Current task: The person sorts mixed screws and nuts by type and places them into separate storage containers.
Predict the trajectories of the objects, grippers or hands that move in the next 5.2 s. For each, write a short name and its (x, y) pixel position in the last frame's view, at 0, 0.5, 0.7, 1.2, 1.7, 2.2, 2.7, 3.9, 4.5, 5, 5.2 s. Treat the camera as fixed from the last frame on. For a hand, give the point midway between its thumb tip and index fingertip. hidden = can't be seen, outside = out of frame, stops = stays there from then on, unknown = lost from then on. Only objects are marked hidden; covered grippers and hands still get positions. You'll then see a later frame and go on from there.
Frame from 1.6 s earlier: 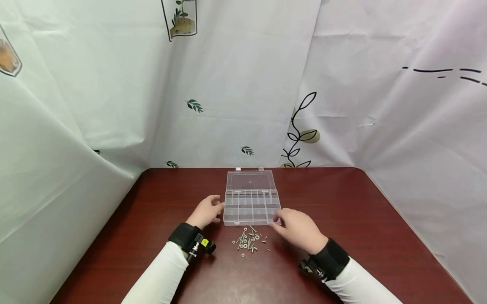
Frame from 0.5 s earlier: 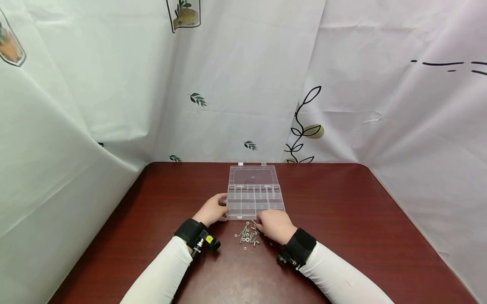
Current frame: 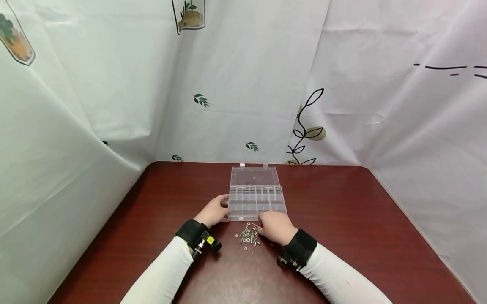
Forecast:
long silver screw: (256, 225) (257, 223) (257, 222) (241, 195) (236, 201) (235, 203) hidden hidden hidden hidden hidden
right hand: (263, 230) (266, 229) (267, 223) (247, 200) (243, 203) (243, 205) (241, 206) (244, 241) (242, 245) (240, 245) (239, 240)

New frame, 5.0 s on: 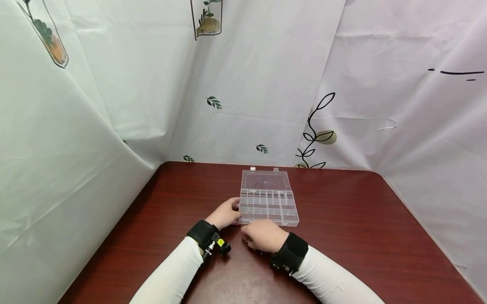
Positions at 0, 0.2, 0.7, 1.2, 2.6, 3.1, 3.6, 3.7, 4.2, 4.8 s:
long silver screw: (247, 236) (246, 234) (247, 203) (244, 191) hidden hidden hidden hidden hidden hidden
right hand: (251, 245) (250, 240) (248, 207) (244, 194) (248, 207) (258, 223) (257, 231) (257, 231) (259, 231) (262, 228)

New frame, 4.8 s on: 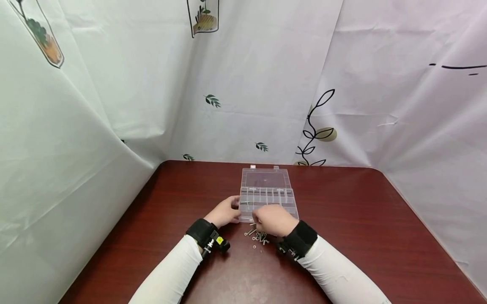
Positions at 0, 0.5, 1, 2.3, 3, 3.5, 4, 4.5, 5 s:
long silver screw: (253, 224) (251, 203) (244, 187) (245, 203) hidden hidden hidden hidden hidden
long silver screw: (251, 232) (251, 232) (251, 232) (251, 232) (251, 232) (251, 232) (251, 232) (252, 228) (253, 216)
right hand: (261, 226) (257, 203) (248, 190) (250, 201) (254, 226) (257, 234) (256, 236) (258, 232) (257, 218)

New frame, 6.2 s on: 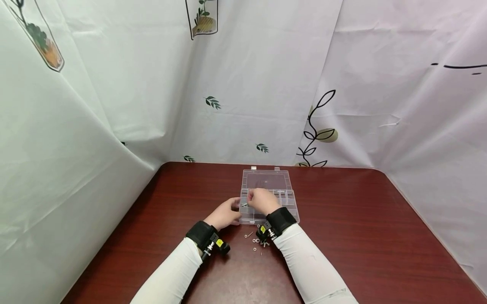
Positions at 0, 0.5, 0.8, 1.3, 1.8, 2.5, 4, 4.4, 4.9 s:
long silver screw: hidden hidden hidden hidden (262, 236) (260, 236) (265, 222) (261, 216) (247, 191)
right hand: (251, 204) (250, 204) (250, 202) (260, 216) (267, 231) (264, 242) (270, 225) (265, 219) (250, 196)

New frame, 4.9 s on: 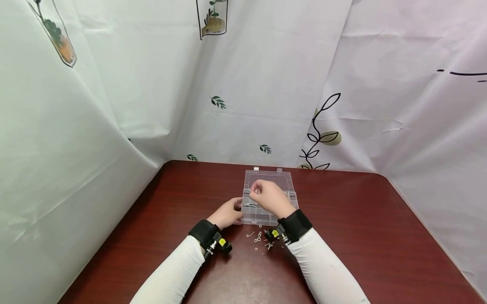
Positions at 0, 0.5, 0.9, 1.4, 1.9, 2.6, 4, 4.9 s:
long silver screw: (251, 191) (250, 201) (250, 203) (250, 203) hidden hidden hidden hidden
right hand: (254, 196) (254, 202) (252, 204) (253, 203) (251, 204) (272, 232) (279, 247) (279, 242)

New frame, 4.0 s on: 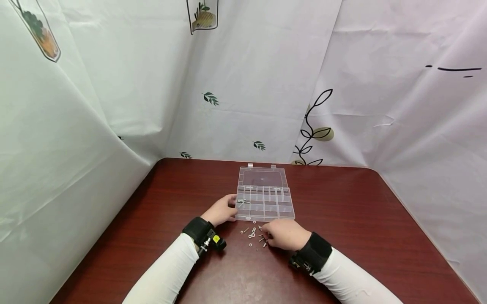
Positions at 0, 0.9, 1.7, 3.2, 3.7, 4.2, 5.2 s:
short silver screw: (266, 238) (266, 235) (251, 209) (246, 209) stops
right hand: (272, 243) (273, 238) (253, 212) (245, 211) (258, 220) (273, 244) (272, 246)

